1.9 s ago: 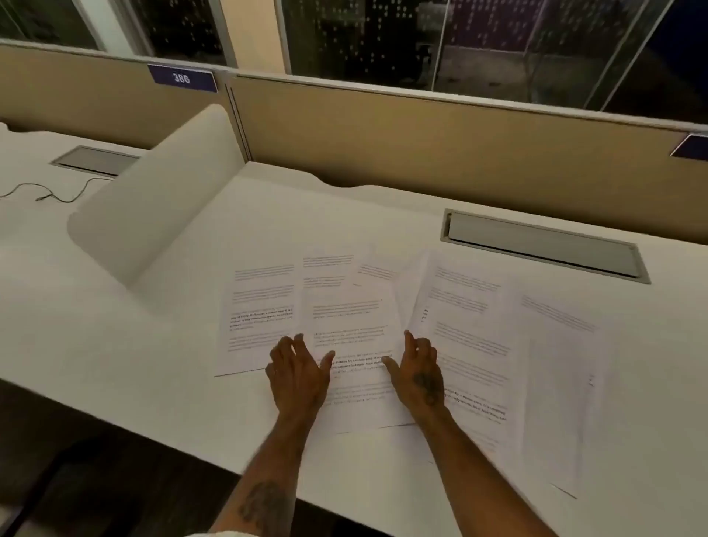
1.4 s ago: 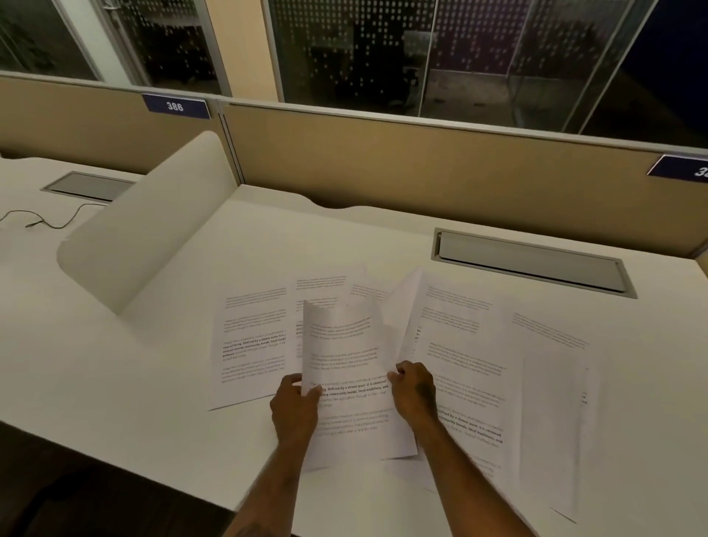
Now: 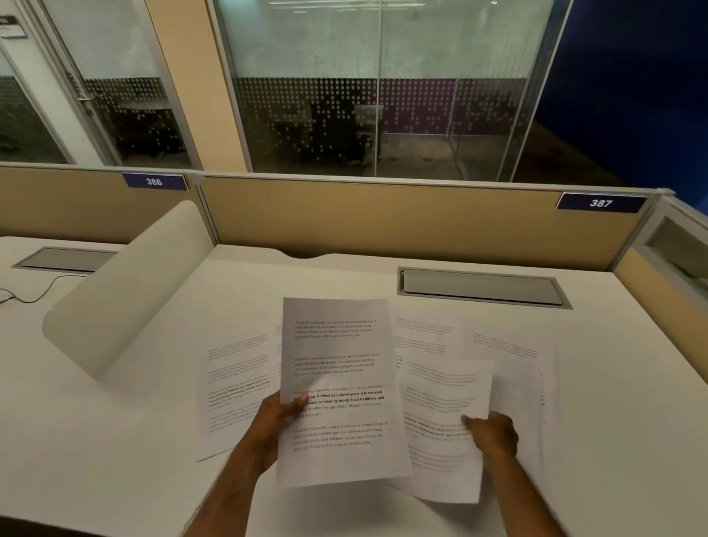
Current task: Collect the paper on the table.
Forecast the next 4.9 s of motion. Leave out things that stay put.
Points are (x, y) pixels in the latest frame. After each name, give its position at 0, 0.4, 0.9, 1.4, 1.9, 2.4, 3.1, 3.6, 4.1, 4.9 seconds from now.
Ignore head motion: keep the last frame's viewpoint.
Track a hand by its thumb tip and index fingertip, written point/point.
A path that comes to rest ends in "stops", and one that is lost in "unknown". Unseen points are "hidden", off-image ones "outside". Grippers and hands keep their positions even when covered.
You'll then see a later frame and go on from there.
printed paper stack: (341, 390) (328, 358) (357, 360) (356, 357) (340, 348) (337, 351) (339, 355) (342, 349) (357, 350) (297, 358)
printed paper sheet: (442, 426) (463, 340) (364, 360) hidden hidden hidden hidden hidden hidden hidden
printed paper sheet: (518, 410) (518, 410) (518, 410) (480, 411) (497, 398) (524, 384) (500, 384) (502, 332) (386, 330) hidden
printed paper sheet: (427, 337) (427, 337) (427, 337) (427, 337) (427, 337) (427, 337) (427, 337) (427, 337) (427, 337) (399, 347)
left hand: (310, 400)/(311, 389) (298, 369)/(299, 361) (304, 341)/(331, 353) (325, 365)/(329, 356) (310, 358)/(313, 350) (309, 362)/(311, 353) (312, 368)/(315, 360) (316, 361)/(317, 354) (328, 360)/(329, 356) (269, 381)/(271, 370)
right hand: (461, 424)/(471, 422) (502, 326)/(501, 322) (397, 355)/(408, 343) (496, 454)/(533, 466) (536, 404)/(548, 407) (478, 385)/(479, 385) (501, 398)/(556, 407) (522, 340)/(528, 335) (399, 343)/(398, 332) (424, 385)/(446, 379)

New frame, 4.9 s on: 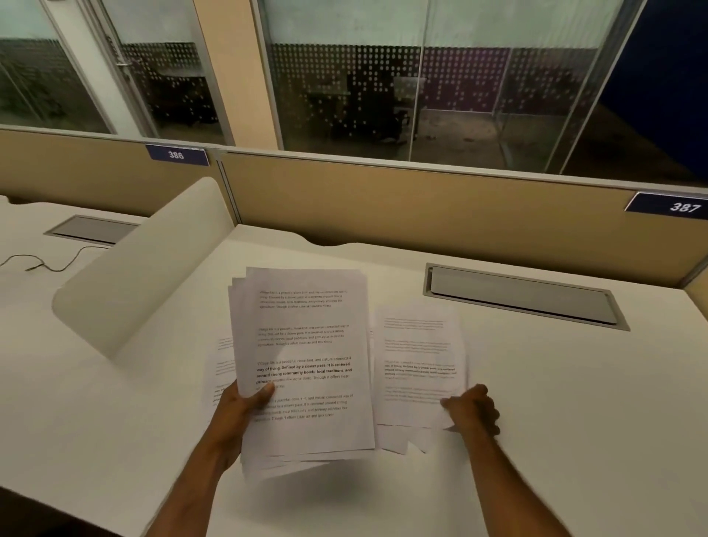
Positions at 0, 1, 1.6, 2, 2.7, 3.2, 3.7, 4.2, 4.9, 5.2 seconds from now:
printed paper stack: (305, 365) (320, 348) (285, 351) (262, 353) (195, 378) (211, 356) (208, 368) (212, 365) (225, 363) (245, 378)
printed paper sheet: (420, 368) (321, 333) hidden hidden hidden hidden hidden hidden hidden hidden
printed paper sheet: hidden (443, 361) (400, 362) (378, 363) (317, 355) (373, 328) (372, 376) (367, 379) (346, 338) (250, 385)
left hand: (273, 389)/(277, 375) (258, 350)/(284, 350) unknown
right hand: (444, 405)/(470, 400) (359, 375)/(380, 344) unknown

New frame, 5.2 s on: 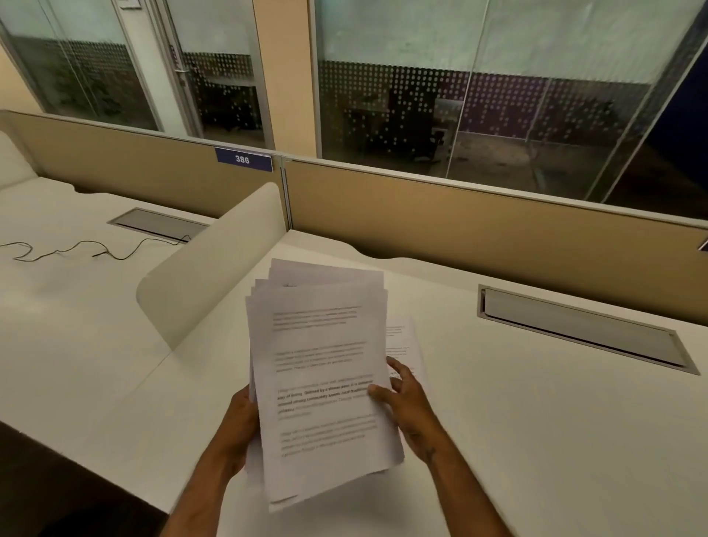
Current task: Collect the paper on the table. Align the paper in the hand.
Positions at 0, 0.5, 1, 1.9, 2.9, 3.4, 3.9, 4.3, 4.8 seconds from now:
printed paper stack: (324, 382) (293, 384) (229, 396) (182, 388) (259, 352) (385, 389) (461, 372) (475, 390) (466, 393)
printed paper sheet: (403, 343) (403, 367) (383, 361) (277, 382) (311, 327) hidden hidden hidden hidden
printed paper sheet: hidden hidden (323, 387) hidden (346, 333) hidden hidden hidden hidden
left hand: (285, 384)/(291, 388) (263, 415)/(259, 394) (191, 433)/(188, 412) (140, 425)/(145, 405) (246, 379)/(249, 358) (330, 366)/(343, 364) (422, 384)/(414, 361) (432, 335)/(429, 333) (405, 313)/(417, 321)
right hand: (368, 389)/(379, 362) (387, 366)/(391, 366) (404, 389)/(420, 385) (336, 402)/(356, 391) (382, 351)/(383, 337) (418, 397)/(423, 376) (503, 373)/(502, 355) (567, 343)/(522, 355) (541, 332)/(513, 353)

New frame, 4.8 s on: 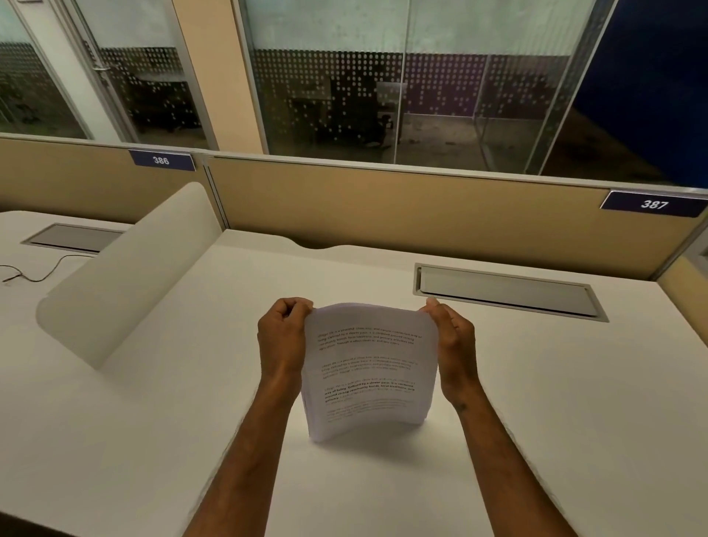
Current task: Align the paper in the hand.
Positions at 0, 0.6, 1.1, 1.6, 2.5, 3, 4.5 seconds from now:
printed paper stack: (368, 371) (374, 371) (377, 368) (376, 368) (386, 377) (389, 380) (379, 354)
left hand: (307, 302)/(318, 308) (351, 354)/(349, 337) (329, 316)/(349, 328) (345, 334)/(352, 330) (332, 338)/(334, 336) (332, 358)/(330, 357) (374, 291)/(380, 289)
right hand: (431, 303)/(413, 326) (398, 347)/(401, 335) (441, 307)/(417, 328) (407, 330)/(401, 329) (446, 356)/(438, 349) (452, 355)/(446, 350) (408, 336)/(401, 326)

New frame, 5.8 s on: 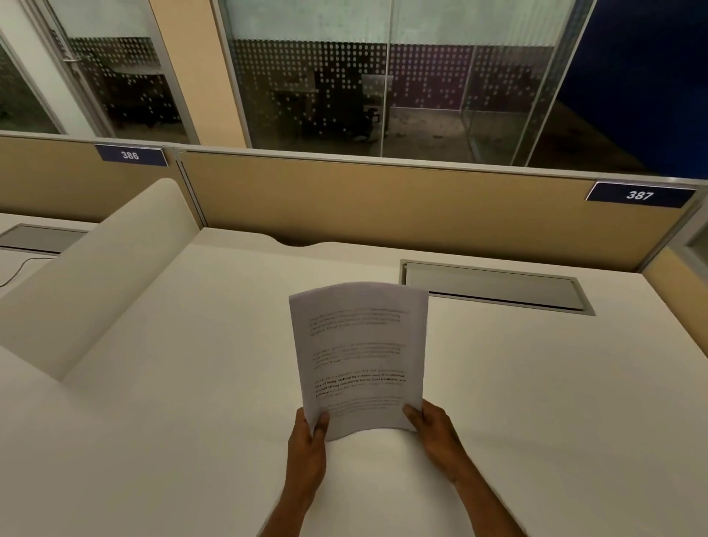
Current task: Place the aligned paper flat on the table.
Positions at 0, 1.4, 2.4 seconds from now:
printed paper stack: (361, 358) (359, 289) (356, 285)
left hand: (324, 412)/(326, 403) (326, 299)/(317, 289) (313, 307)/(309, 305)
right hand: (405, 408)/(396, 396) (392, 313)/(400, 303) (389, 316)/(401, 314)

